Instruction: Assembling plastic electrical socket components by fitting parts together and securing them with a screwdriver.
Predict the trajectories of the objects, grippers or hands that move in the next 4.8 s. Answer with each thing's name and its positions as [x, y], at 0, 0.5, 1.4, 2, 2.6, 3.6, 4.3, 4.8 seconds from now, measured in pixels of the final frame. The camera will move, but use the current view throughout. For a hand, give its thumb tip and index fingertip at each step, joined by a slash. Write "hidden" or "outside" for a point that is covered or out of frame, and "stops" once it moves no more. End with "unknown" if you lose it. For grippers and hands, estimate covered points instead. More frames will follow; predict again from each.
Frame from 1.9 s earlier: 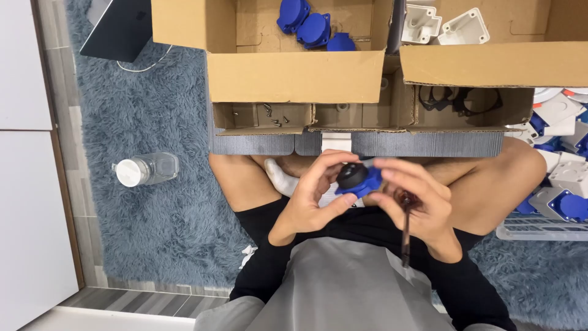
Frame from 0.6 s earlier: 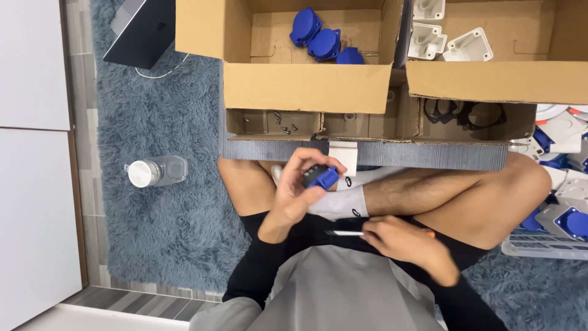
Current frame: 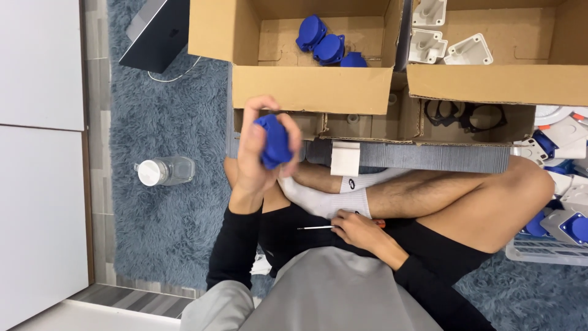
blue and black socket insert: [274, 141] [283, 88] [297, 56] stops
orange-handled screwdriver: [331, 226] [333, 233] [339, 196] stops
white plastic socket housing: [345, 158] [345, 158] [345, 158] [364, 200] [366, 177] [305, 171] [324, 172] [337, 179]
small whitish scrap: hidden hidden hidden [339, 142] [339, 142] [339, 142] [371, 171] [350, 192]
left hand: [252, 126]/[272, 107] [256, 70]/[287, 63] [351, 180]/[358, 161] [371, 220]/[357, 201] [364, 206]/[357, 166] [280, 172]/[302, 150] [293, 181]/[317, 145] [314, 182]/[330, 157]
right hand: [335, 229]/[335, 229] [332, 227]/[332, 225] [330, 224]/[331, 220] [401, 191]/[373, 182] [360, 199]/[384, 161] [342, 170]/[344, 152] [376, 175]/[377, 170] [355, 194]/[354, 191]

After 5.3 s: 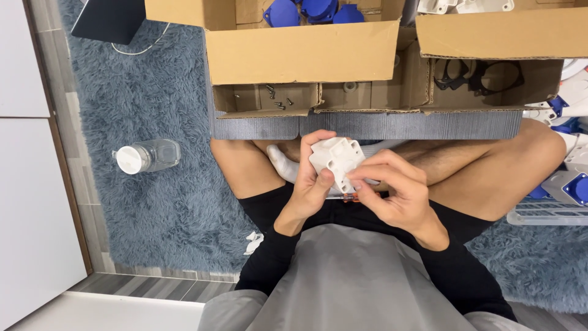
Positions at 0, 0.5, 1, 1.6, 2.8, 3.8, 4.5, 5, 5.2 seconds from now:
right hand: [354, 178]/[349, 180] [350, 176]/[346, 177] [350, 177]/[347, 179] [350, 178]/[347, 181] [376, 159]/[374, 156] [366, 160]/[363, 163] stops

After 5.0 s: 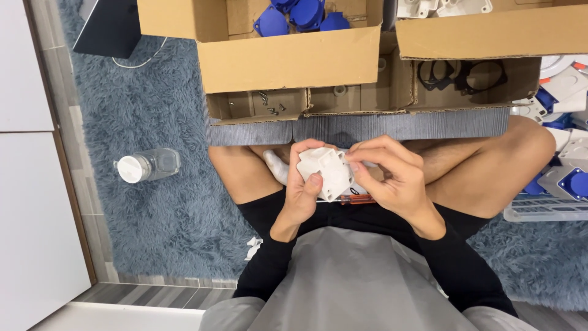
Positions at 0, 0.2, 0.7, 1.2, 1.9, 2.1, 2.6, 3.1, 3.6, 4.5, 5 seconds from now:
white plastic socket housing: [325, 172] [324, 172] [327, 172] [323, 170] [321, 167] [321, 166] [321, 166] [322, 166] [330, 169] [337, 175] [332, 174]
small whitish scrap: hidden hidden hidden hidden hidden hidden hidden hidden [352, 170] [376, 166] [363, 175]
left hand: [316, 174]/[319, 144] [316, 172]/[319, 143] [319, 172]/[321, 143] [310, 169]/[315, 141] [306, 171]/[322, 139] [305, 168]/[321, 138] [308, 164]/[323, 139] [308, 162]/[323, 139] [328, 177]/[324, 140] [361, 185]/[334, 155] [351, 178]/[329, 154]
right hand: [351, 160]/[349, 161] [352, 158]/[348, 163] [353, 160]/[352, 163] [350, 159]/[347, 161] [336, 170]/[333, 173] [335, 171]/[331, 175] [337, 168]/[333, 172] [338, 168]/[334, 172] [357, 171]/[355, 170] [374, 171]/[376, 156] [366, 175]/[368, 170]

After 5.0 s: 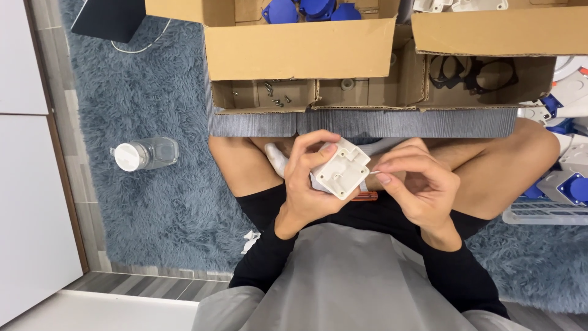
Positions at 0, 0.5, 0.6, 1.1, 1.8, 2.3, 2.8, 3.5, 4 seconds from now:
white plastic socket housing: [342, 169] [339, 175] [339, 176] [332, 177] [332, 176] [331, 177] [328, 176] stops
left hand: [361, 175]/[340, 149] [362, 180]/[343, 155] [360, 182]/[344, 155] [362, 189]/[341, 156] [363, 189]/[344, 158] [364, 190]/[344, 160] [359, 188]/[340, 159] stops
right hand: [377, 172]/[379, 167] [361, 182]/[358, 183] [358, 185]/[353, 190] [344, 190]/[332, 194] [346, 190]/[336, 192] [344, 193]/[334, 194] [343, 189]/[332, 192] [337, 187]/[331, 190] [335, 190]/[327, 192]

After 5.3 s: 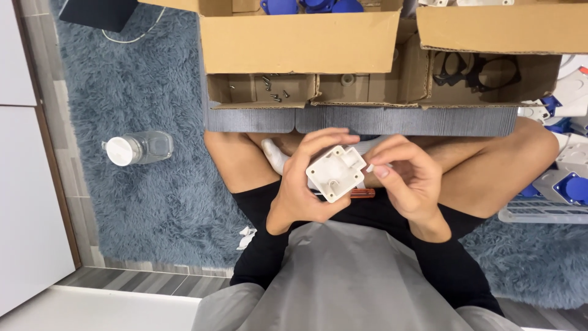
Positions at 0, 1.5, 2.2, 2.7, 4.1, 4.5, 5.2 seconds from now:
white plastic socket housing: [335, 173] [345, 177] stops
small whitish scrap: [370, 168] [361, 159] hidden hidden hidden hidden hidden
left hand: [356, 182]/[344, 139] [371, 179]/[355, 144] [372, 176]/[358, 149] [369, 174]/[357, 146] [364, 173]/[348, 154] [364, 170]/[347, 153] [364, 167]/[348, 151]
right hand: [376, 165]/[373, 162] [367, 161]/[367, 158] [365, 160]/[361, 159] [366, 160]/[361, 159] [368, 156]/[362, 154] [364, 160]/[360, 159] [362, 161]/[357, 160]

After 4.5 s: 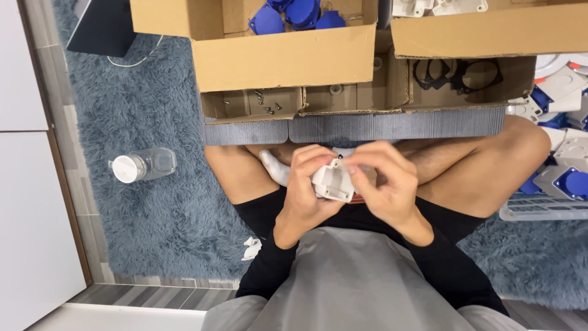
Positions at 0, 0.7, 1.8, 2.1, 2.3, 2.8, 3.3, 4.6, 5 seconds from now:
white plastic socket housing: [334, 181] [332, 181] [329, 178] [331, 176] [331, 176] [332, 175] [333, 175] [333, 170] [336, 167]
left hand: [351, 174]/[332, 158] [350, 171]/[332, 157] [354, 175]/[333, 155] [355, 174]/[335, 153] [356, 174]/[335, 152] [357, 176]/[336, 152] [355, 175]/[336, 151] [348, 190]/[322, 155] [343, 182]/[327, 160]
right hand: [349, 164]/[344, 164] [346, 165]/[341, 164] [340, 182]/[335, 187] [342, 179]/[338, 183] [340, 180]/[337, 182] [340, 184]/[338, 186] [343, 182]/[339, 185] [364, 163]/[358, 150] [339, 192]/[357, 145]

